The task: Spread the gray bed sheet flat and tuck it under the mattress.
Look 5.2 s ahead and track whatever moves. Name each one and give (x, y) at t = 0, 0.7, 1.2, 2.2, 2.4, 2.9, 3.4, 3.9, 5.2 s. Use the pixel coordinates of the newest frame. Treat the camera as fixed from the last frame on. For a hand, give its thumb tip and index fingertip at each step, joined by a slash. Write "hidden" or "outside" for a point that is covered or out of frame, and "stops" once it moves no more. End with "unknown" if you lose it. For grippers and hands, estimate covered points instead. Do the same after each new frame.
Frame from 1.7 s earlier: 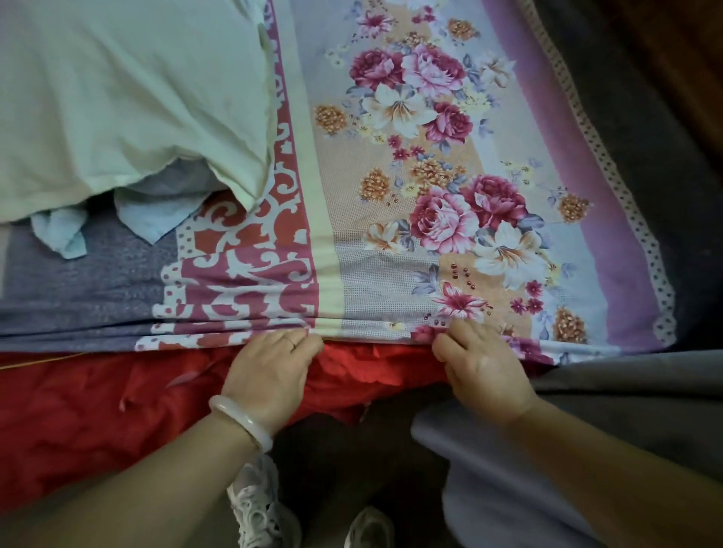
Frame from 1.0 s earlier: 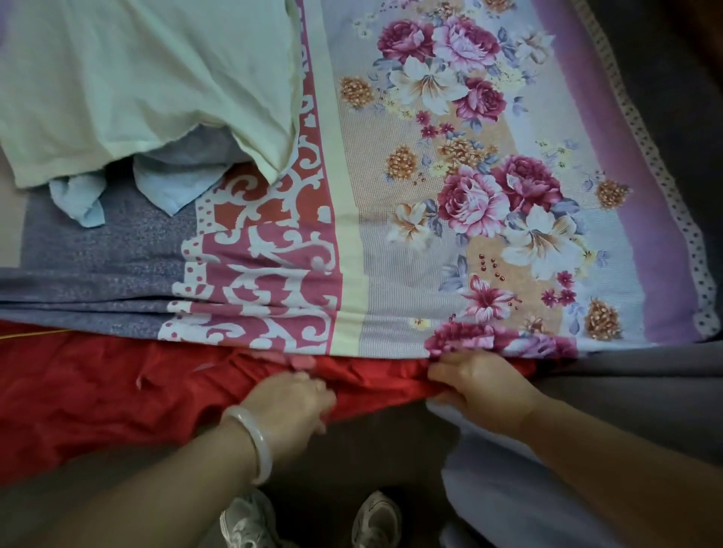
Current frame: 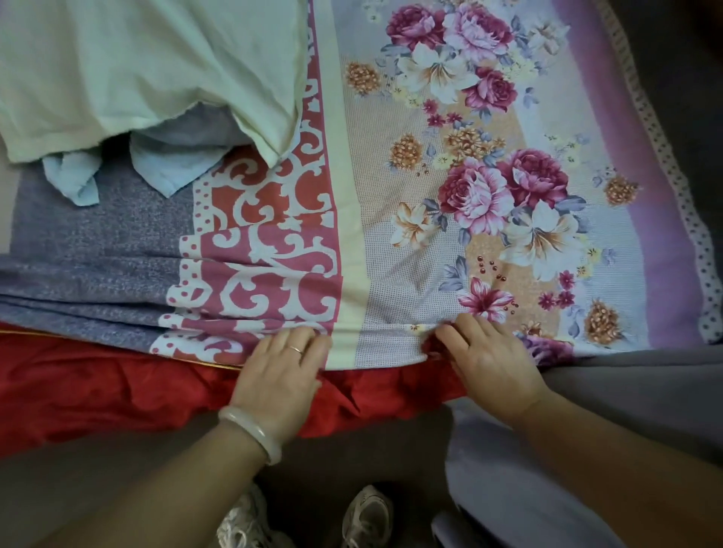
floral and striped gray bed sheet: (384, 209) (378, 217) (376, 218) (371, 222) (355, 222) (237, 222) (237, 222) (237, 222) (218, 229)
red bed skirt with yellow piping: (136, 390) (136, 390) (136, 390) (136, 390) (136, 390) (136, 390) outside outside outside
left hand: (318, 385)/(324, 343) (329, 415)/(320, 423) (322, 388)/(318, 408) (332, 404)/(344, 370) (297, 417)/(317, 386) (58, 470)/(76, 448) outside outside outside
right hand: (454, 348)/(446, 330) (437, 376)/(432, 377) (532, 368)/(524, 353) (511, 376)/(494, 366) (471, 391)/(461, 382) (152, 499)/(134, 473) (96, 428)/(107, 377) (37, 418)/(43, 416) (120, 421)/(113, 400)

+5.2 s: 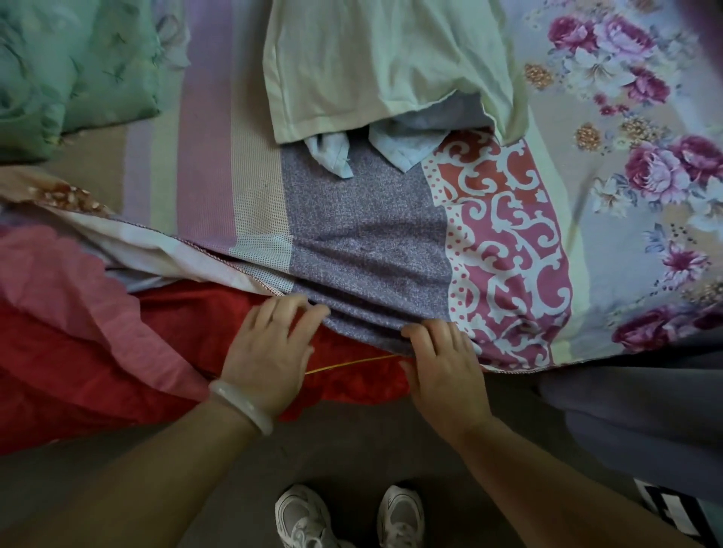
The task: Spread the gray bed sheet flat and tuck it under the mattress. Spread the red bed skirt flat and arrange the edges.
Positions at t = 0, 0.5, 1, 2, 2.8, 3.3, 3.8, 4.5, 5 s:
floral and striped gray bed sheet: (367, 215) (359, 222) (351, 229) (344, 224) (352, 231) (338, 181) stops
red bed skirt with yellow piping: (124, 350) (124, 350) (124, 350) (124, 350) (124, 350) (124, 350) (124, 350) outside outside
left hand: (310, 347)/(320, 310) (295, 385)/(298, 379) (320, 408)/(326, 400) (336, 405)/(332, 364) (301, 348)/(285, 345) (126, 331)/(147, 318) outside outside outside
right hand: (409, 355)/(409, 335) (395, 380)/(385, 375) (404, 387)/(398, 392) (473, 371)/(453, 333) (351, 337)/(361, 327) (251, 355)/(252, 357) outside outside outside

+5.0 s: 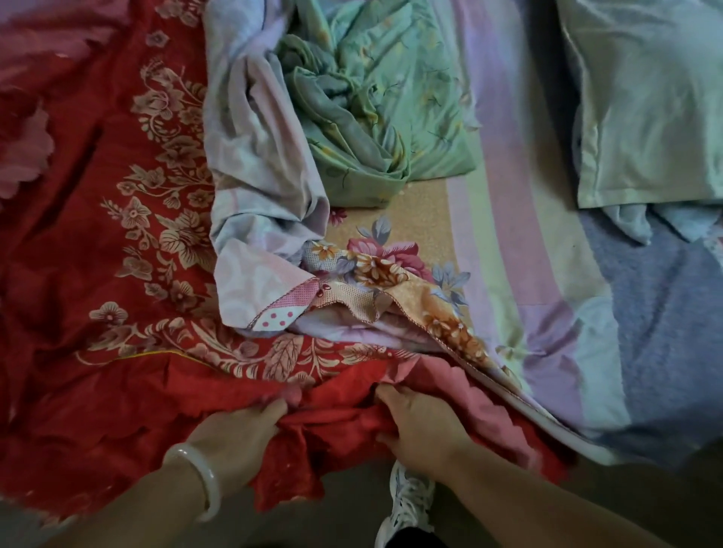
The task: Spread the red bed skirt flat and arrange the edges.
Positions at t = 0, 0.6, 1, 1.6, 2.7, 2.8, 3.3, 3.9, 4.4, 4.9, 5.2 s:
red bed skirt with yellow piping: (158, 311) (192, 352) (231, 356) (268, 382) (96, 303) (96, 303) (83, 296) (61, 303) (30, 368) (71, 364) outside
left hand: (287, 414)/(304, 381) (245, 519)/(292, 480) (255, 542)/(281, 494) (311, 482)/(342, 450) (31, 508)/(42, 481) outside/(18, 457) (12, 451)/(53, 382) outside/(15, 414) outside outside outside
right hand: (375, 431)/(371, 386) (378, 518)/(359, 477) (369, 523)/(360, 506) (435, 507)/(429, 474) (104, 534)/(96, 518) outside/(40, 518) (99, 435)/(96, 434) (65, 486)/(82, 453) outside outside outside

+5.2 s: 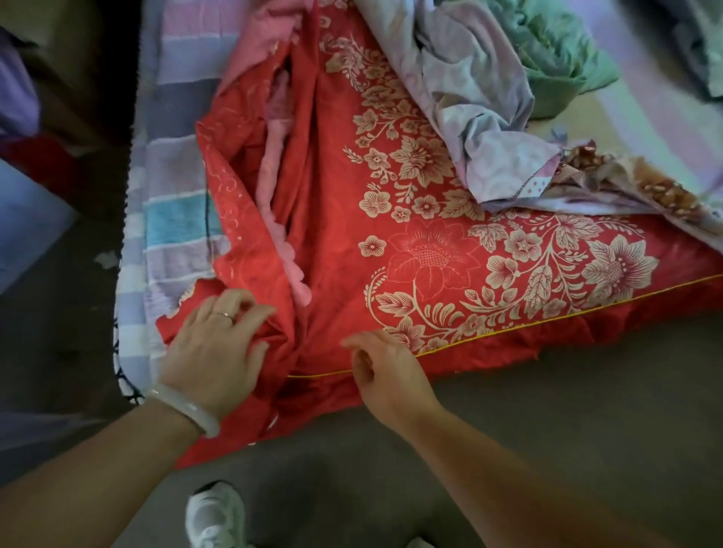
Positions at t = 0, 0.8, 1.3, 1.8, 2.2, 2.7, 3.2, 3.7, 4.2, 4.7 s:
red bed skirt with yellow piping: (367, 237) (325, 205) (328, 216) (325, 217) (320, 212) (324, 212) (321, 214) (321, 212) (310, 225) (297, 248)
left hand: (269, 340)/(268, 306) (141, 311)/(147, 293) (180, 275)/(198, 284) (119, 305)/(177, 275) (105, 324)/(102, 319) (108, 303)/(129, 305) (183, 241)/(200, 247) (126, 337)/(179, 285) (109, 301)/(121, 308) outside/(12, 332)
right hand: (357, 354)/(340, 341) (211, 316)/(230, 304) (238, 298)/(254, 305) (278, 301)/(285, 284) (223, 327)/(216, 314) (205, 295)/(233, 317) (137, 347)/(195, 325) (218, 349)/(204, 342) (104, 412)/(113, 404) (54, 443)/(72, 448)

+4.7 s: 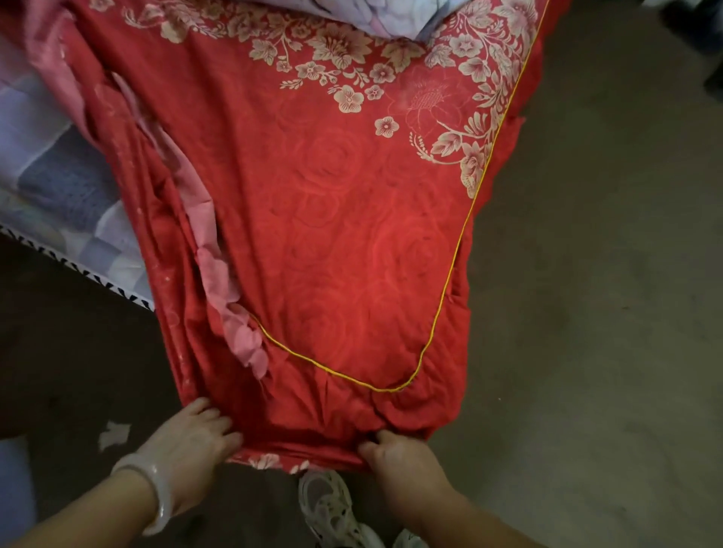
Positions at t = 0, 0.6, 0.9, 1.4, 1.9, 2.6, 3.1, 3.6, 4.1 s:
red bed skirt with yellow piping: (316, 203) (319, 196) (316, 196) (318, 184) (318, 184) (318, 184) (322, 172) (299, 177) (290, 186)
left hand: (189, 508)/(207, 483) (294, 347)/(283, 383) (274, 372)/(262, 393) (349, 316)/(339, 262) (250, 364)/(262, 326) (105, 272)/(159, 213) (136, 226)/(152, 230) (94, 284)/(136, 234) (87, 292)/(106, 293)
right hand: (365, 480)/(371, 475) (398, 361)/(416, 365) (392, 379)/(391, 397) (364, 278)/(417, 259) (366, 345)/(408, 307) (134, 304)/(213, 252) (200, 248)/(187, 259) (150, 333)/(153, 313) (169, 322)/(184, 282)

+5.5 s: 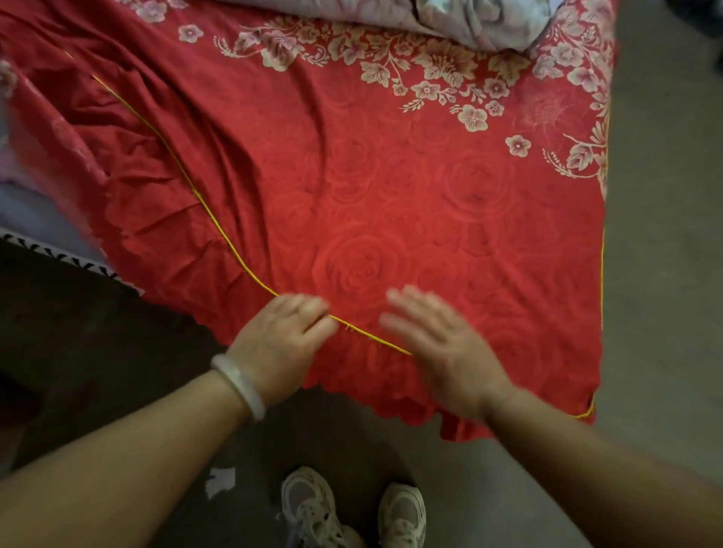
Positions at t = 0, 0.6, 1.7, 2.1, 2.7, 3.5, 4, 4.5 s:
red bed skirt with yellow piping: (339, 203) (339, 203) (339, 203) (318, 198) (255, 186) (186, 163) (91, 117) (91, 117)
left hand: (311, 339)/(328, 323) (323, 397)/(363, 312) (84, 246)/(125, 188) (74, 181)/(76, 191) outside/(17, 275) (31, 380)/(91, 322) (127, 302)/(133, 299) (111, 319)/(142, 252)
right hand: (410, 345)/(384, 313) (439, 407)/(427, 337) (134, 289)/(169, 227) (140, 249)/(134, 246) (88, 303)/(115, 297) (138, 325)/(121, 319) (173, 263)/(185, 204) (177, 327)/(152, 291)

